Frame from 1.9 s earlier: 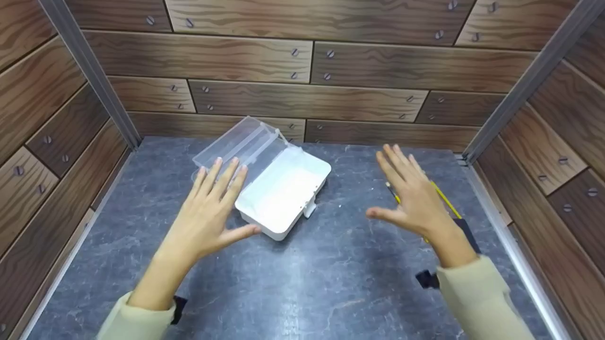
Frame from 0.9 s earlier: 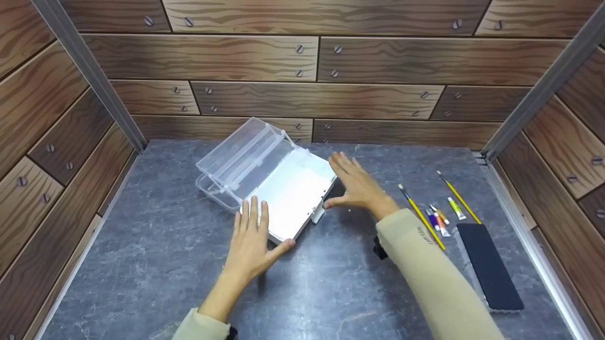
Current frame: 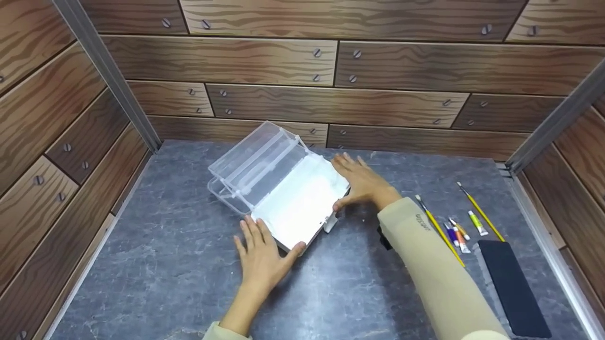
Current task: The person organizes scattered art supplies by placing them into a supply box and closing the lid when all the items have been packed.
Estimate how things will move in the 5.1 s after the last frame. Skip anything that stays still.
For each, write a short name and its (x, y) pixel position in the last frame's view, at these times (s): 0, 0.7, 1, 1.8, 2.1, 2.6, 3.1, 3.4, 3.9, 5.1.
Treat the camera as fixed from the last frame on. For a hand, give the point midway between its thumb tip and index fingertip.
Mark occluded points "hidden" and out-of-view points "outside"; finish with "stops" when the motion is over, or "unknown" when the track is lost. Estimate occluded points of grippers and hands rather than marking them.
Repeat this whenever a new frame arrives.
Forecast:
white plastic supply box with clear lid: (288, 188) (288, 186) (289, 188) (297, 193) (303, 194) (312, 197) (320, 201) (326, 204) (332, 209) (338, 211)

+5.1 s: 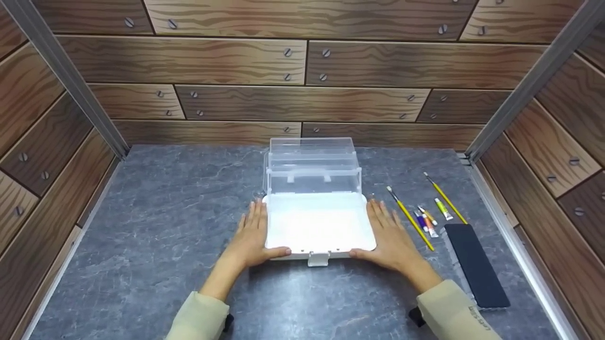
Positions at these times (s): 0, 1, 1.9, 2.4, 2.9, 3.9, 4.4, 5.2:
flat black rectangular case: (475, 263) (475, 263) (475, 263) (475, 263) (475, 263) (474, 264) (470, 259) (440, 236)
right hand: (367, 230) (437, 238) (447, 249) (448, 249) (451, 249) (455, 249) (454, 245) (426, 226)

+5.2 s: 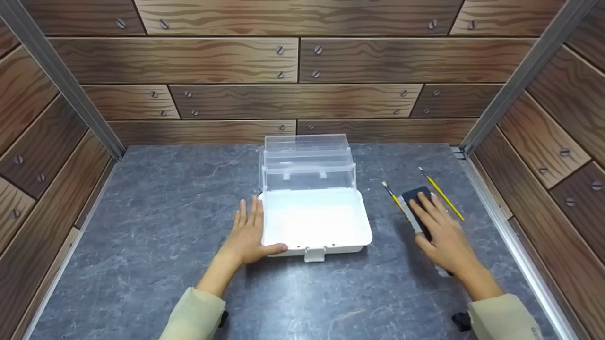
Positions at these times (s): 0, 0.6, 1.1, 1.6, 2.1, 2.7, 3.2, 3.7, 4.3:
flat black rectangular case: (433, 229) (398, 215) (376, 210) (363, 211) (349, 213) (337, 217) (328, 219) stops
right hand: (420, 220) (384, 211) (363, 212) (348, 218) (337, 229) (328, 234) (322, 237) stops

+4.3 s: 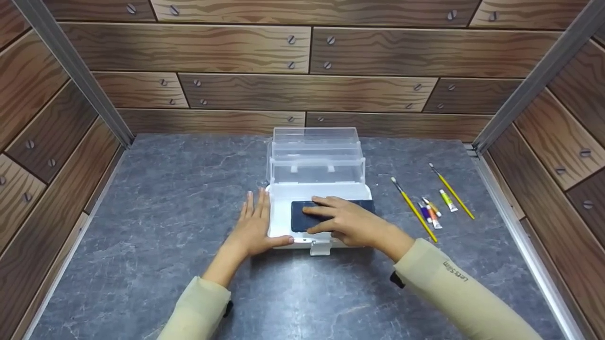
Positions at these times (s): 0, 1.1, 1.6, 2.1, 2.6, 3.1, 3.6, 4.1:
right hand: (328, 235) (327, 236) (323, 235) (317, 237) (349, 222) (398, 208) (416, 209) (417, 206)

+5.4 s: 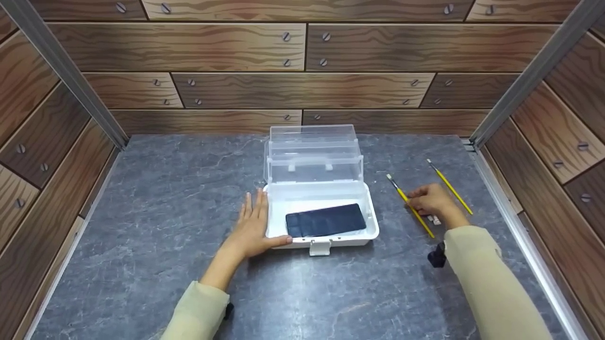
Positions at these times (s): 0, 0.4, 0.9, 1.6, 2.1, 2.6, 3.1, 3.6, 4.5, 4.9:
yellow paintbrush: (411, 206) (411, 206) (412, 205) (399, 192) (388, 178) (371, 165) (357, 155) (346, 146) (324, 140) (320, 145)
right hand: (413, 205) (413, 207) (414, 207) (403, 192) (392, 180) (377, 168) (365, 161) (353, 151) (330, 146) (326, 151)

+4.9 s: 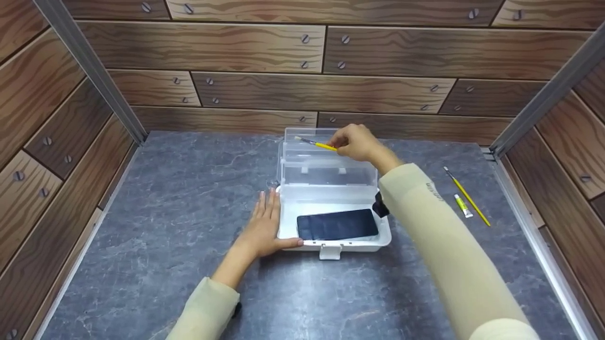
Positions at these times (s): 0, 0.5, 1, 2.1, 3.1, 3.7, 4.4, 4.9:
right hand: (340, 155) (338, 157) (342, 154) (453, 166) (471, 205) (470, 206) (465, 205) (464, 204)

